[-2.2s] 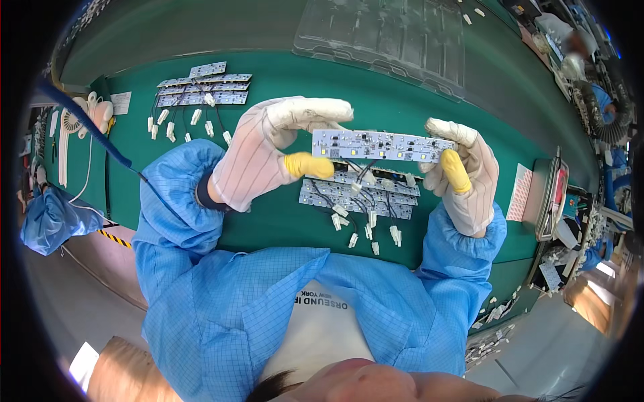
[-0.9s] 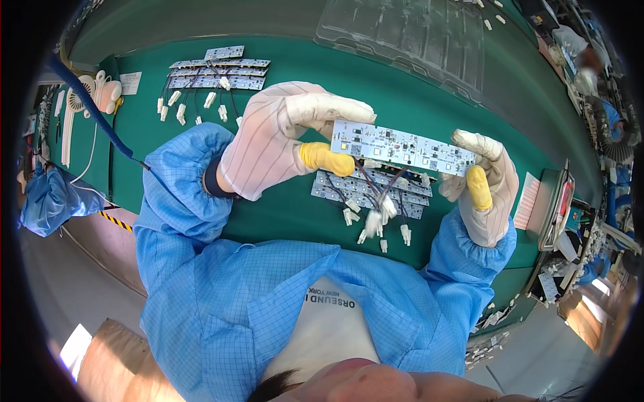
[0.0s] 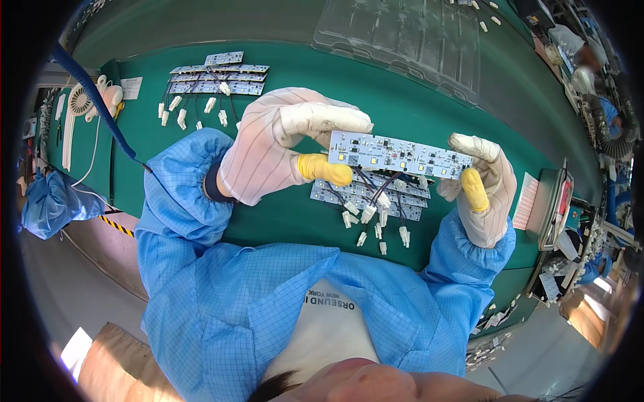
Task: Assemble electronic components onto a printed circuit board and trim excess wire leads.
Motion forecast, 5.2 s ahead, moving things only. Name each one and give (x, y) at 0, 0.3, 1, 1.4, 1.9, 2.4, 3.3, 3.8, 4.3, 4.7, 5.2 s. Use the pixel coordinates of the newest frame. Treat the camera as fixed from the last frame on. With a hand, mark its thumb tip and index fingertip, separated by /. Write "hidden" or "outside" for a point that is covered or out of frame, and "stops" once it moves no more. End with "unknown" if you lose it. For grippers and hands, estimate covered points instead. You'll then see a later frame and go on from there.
left hand: (347, 190)/(355, 124) (348, 201)/(362, 124) (336, 178)/(348, 108) (333, 178)/(346, 110) (337, 149)/(341, 99) (340, 174)/(346, 103) (330, 170)/(341, 106) (332, 152)/(335, 95) (338, 180)/(352, 115) (343, 152)/(346, 91) (343, 160)/(350, 99)
right hand: (470, 171)/(459, 138) (467, 168)/(456, 138) (461, 179)/(463, 140) (455, 188)/(459, 147) (465, 191)/(455, 147) (459, 173)/(456, 135) (454, 184)/(454, 145) (453, 196)/(457, 140) (451, 170)/(452, 133) (450, 193)/(449, 147) (461, 178)/(453, 133)

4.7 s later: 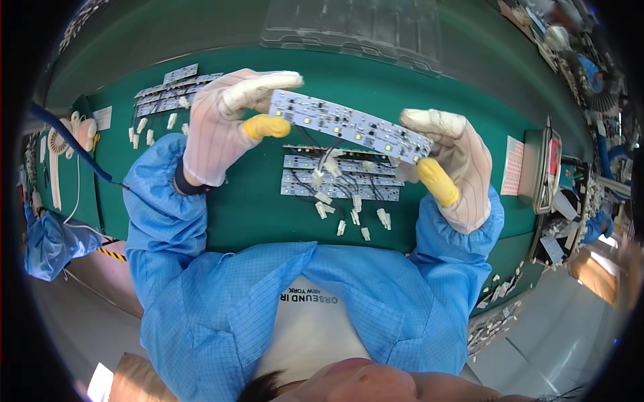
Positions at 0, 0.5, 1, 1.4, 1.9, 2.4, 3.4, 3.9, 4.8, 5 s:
short white LED circuit board: (353, 125) (354, 121) (350, 117) (354, 119) (348, 115) (347, 112) (352, 115) (214, 36) hidden hidden
stack of wired LED boards: (171, 92) (171, 92) (171, 92) (171, 92) (171, 92) (171, 92) (171, 92) (171, 92) (180, 31) outside
left hand: (295, 139)/(293, 79) (296, 147)/(296, 86) (291, 134)/(289, 78) (296, 139)/(293, 78) (282, 115)/(276, 64) (299, 138)/(301, 95) (288, 122)/(304, 93) (181, 36)/(193, 33) (167, 50)/(160, 31) outside
right hand: (416, 164)/(410, 117) (424, 146)/(415, 102) (419, 146)/(410, 105) (419, 150)/(414, 104) (420, 155)/(409, 98) (428, 113)/(403, 91) (414, 113)/(409, 121) (393, 148)/(390, 111) (379, 137)/(370, 112) (376, 136)/(370, 112)

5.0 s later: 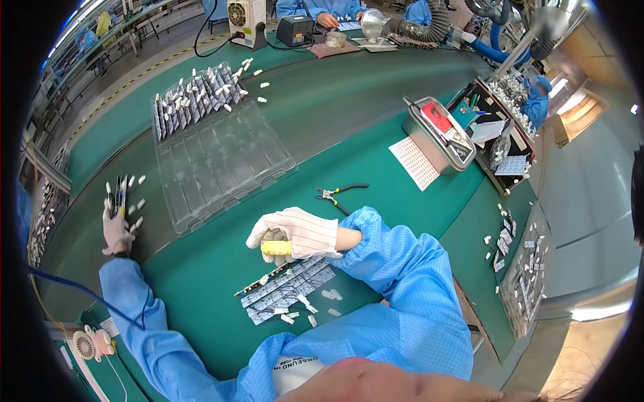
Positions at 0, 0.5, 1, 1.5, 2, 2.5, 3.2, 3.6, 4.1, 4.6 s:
stack of wired LED boards: (121, 198) (115, 212) stops
stack of wired LED boards: (289, 289) (285, 289) (247, 267) stops
long white LED circuit board: (275, 273) (274, 268) (247, 238) (230, 232) (230, 247) (230, 244) (234, 244) (242, 244) (241, 246) (236, 249)
left hand: (122, 206)/(111, 204) (155, 258)/(137, 237) (218, 261)/(206, 239) (162, 252)/(184, 228) (197, 284)/(201, 249) (204, 288)/(188, 256) (210, 294)/(186, 257) (215, 297)/(197, 264) stops
right hand: (273, 253)/(256, 243) (290, 297)/(249, 292) (265, 255)/(227, 218) (279, 208)/(273, 205) (282, 213)/(274, 195) (288, 199)/(281, 186) (292, 202)/(285, 185) (292, 198)/(292, 177) (302, 196)/(295, 178) (305, 202)/(292, 186)

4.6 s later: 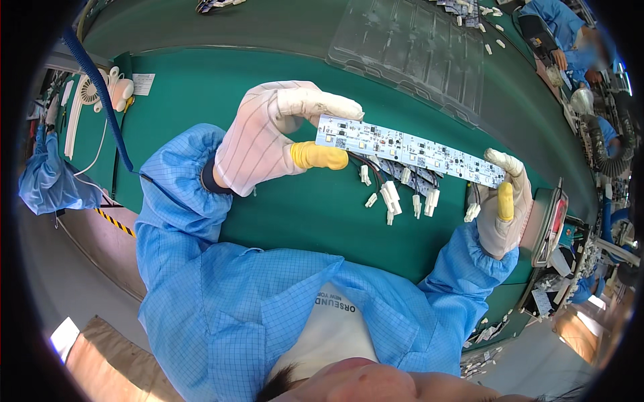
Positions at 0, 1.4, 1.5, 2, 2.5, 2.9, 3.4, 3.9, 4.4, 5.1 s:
left hand: (343, 171)/(354, 111) (339, 172)/(350, 113) (337, 171)/(348, 113) (345, 185)/(358, 121) (341, 184)/(353, 119) (339, 181)/(349, 116) (343, 181)/(356, 120) (341, 185)/(356, 123) (339, 176)/(350, 115) (337, 174)/(350, 112)
right hand: (508, 190)/(493, 154) (503, 185)/(489, 155) (508, 187)/(493, 152) (500, 176)/(494, 154) (503, 182)/(491, 154) (505, 183)/(493, 157) (500, 177)/(494, 152) stops

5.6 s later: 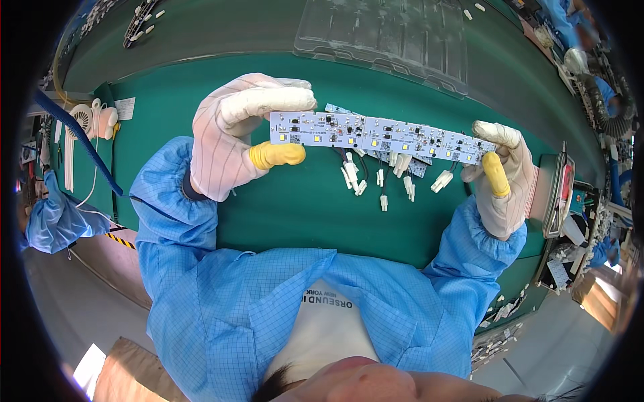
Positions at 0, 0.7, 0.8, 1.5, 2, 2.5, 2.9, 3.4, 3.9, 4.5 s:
left hand: (302, 167)/(308, 102) (313, 171)/(311, 106) (314, 170)/(311, 105) (314, 167)/(312, 106) (306, 172)/(307, 104) (296, 167)/(303, 99) (287, 161)/(295, 95) (286, 159)/(297, 89) (288, 150)/(299, 82) (285, 154)/(303, 88)
right hand: (490, 151)/(482, 123) (500, 148)/(487, 121) (499, 148)/(486, 122) (500, 145)/(489, 123) (499, 149)/(489, 125) (499, 161)/(486, 133) (495, 162)/(480, 132) (484, 162)/(482, 133) (486, 168)/(480, 133) (487, 170)/(476, 136)

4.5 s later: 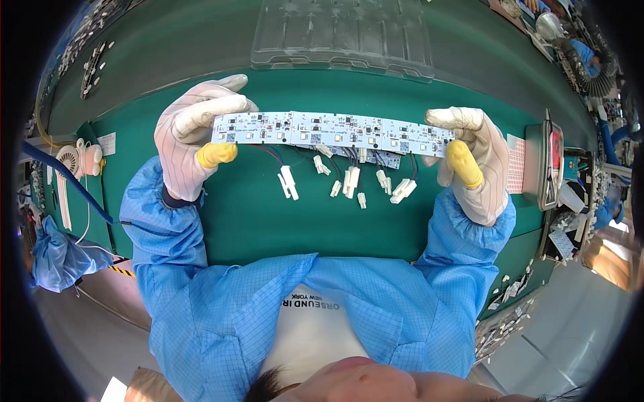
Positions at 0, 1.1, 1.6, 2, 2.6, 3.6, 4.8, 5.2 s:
long white LED circuit board: (333, 130) (345, 122) (342, 124) (344, 126) (308, 137) (308, 142) (342, 112) (335, 119)
black and yellow wire cutters: hidden hidden hidden hidden (445, 132) (434, 157) hidden hidden
left hand: (235, 166)/(247, 101) (235, 135)/(237, 78) (230, 143)/(232, 81) (234, 145)/(242, 85) (196, 138)/(216, 92) (203, 151)/(212, 103) (264, 155)/(258, 99) (256, 159)/(251, 96)
right hand: (448, 147)/(436, 114) (458, 158)/(439, 107) (456, 160)/(438, 110) (461, 160)/(437, 112) (421, 158)/(456, 111) (435, 178)/(449, 146) (446, 112)/(434, 87) (448, 131)/(439, 99)

